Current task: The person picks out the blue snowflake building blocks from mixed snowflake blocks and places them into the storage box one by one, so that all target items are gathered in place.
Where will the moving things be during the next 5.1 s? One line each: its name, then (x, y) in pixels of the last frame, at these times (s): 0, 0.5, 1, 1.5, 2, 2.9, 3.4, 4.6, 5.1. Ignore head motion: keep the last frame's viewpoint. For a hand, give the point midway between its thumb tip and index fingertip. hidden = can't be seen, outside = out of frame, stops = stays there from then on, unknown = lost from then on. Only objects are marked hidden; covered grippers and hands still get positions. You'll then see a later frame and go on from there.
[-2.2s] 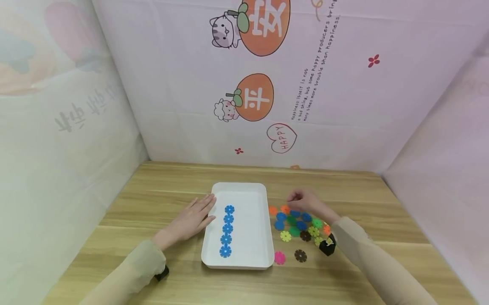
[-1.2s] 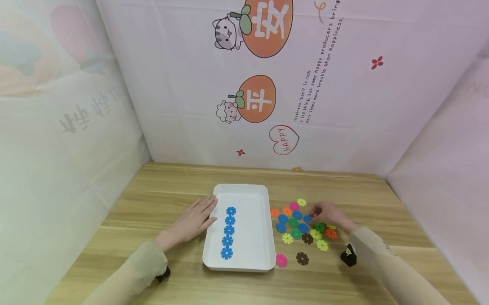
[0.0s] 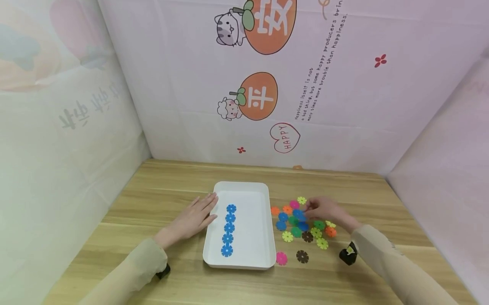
blue snowflake block: (301, 217) (275, 223) (253, 236) (247, 247) (246, 250) stops
blue snowflake block: (296, 213) (296, 213) (296, 213) (296, 213) (296, 213) (296, 213) (296, 213) (298, 212) (281, 210)
right hand: (308, 215) (283, 220) (262, 233) (254, 243) (254, 245) (294, 212) (308, 212) (308, 211) (290, 208)

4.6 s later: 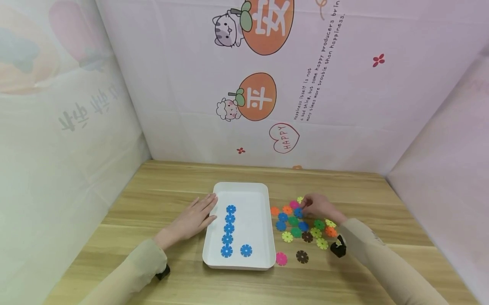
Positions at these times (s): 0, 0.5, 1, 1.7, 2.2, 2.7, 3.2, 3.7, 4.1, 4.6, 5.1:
blue snowflake block: (297, 213) (280, 210) (256, 223) (247, 238) stops
right hand: (307, 211) (289, 209) (264, 220) (254, 234) (254, 235) (253, 236) (268, 218) (304, 219) (309, 226) (309, 226) (306, 216)

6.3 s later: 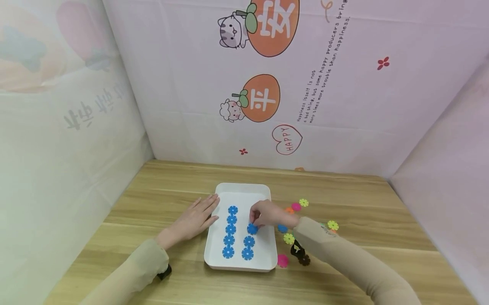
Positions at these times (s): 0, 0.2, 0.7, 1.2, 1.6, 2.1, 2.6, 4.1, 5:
blue snowflake block: (285, 219) (285, 219) (285, 219) (285, 219) (285, 219) (285, 219) (284, 219) (269, 207) (249, 218)
right hand: (258, 224) (256, 226) (254, 226) (264, 216) (287, 210) (295, 219) (291, 220) (278, 205) (258, 216)

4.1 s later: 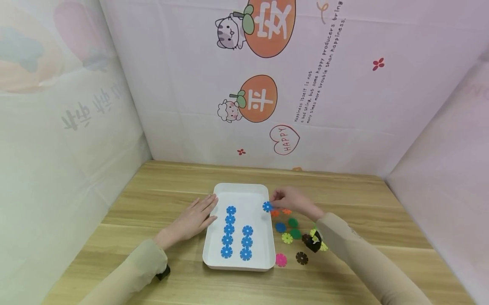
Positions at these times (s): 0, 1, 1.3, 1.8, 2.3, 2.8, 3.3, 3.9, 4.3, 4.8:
blue snowflake block: (267, 207) (248, 218) stops
right hand: (276, 205) (256, 215) (255, 217) (256, 216) (278, 208) (287, 227) (286, 229) (286, 228) stops

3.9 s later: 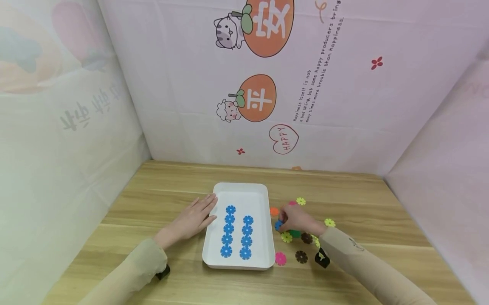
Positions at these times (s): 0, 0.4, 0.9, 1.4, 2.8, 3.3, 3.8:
blue snowflake block: (278, 225) (279, 224) (280, 221) (281, 219) (249, 209) stops
right hand: (285, 227) (286, 224) (284, 223) (285, 215) (253, 204) stops

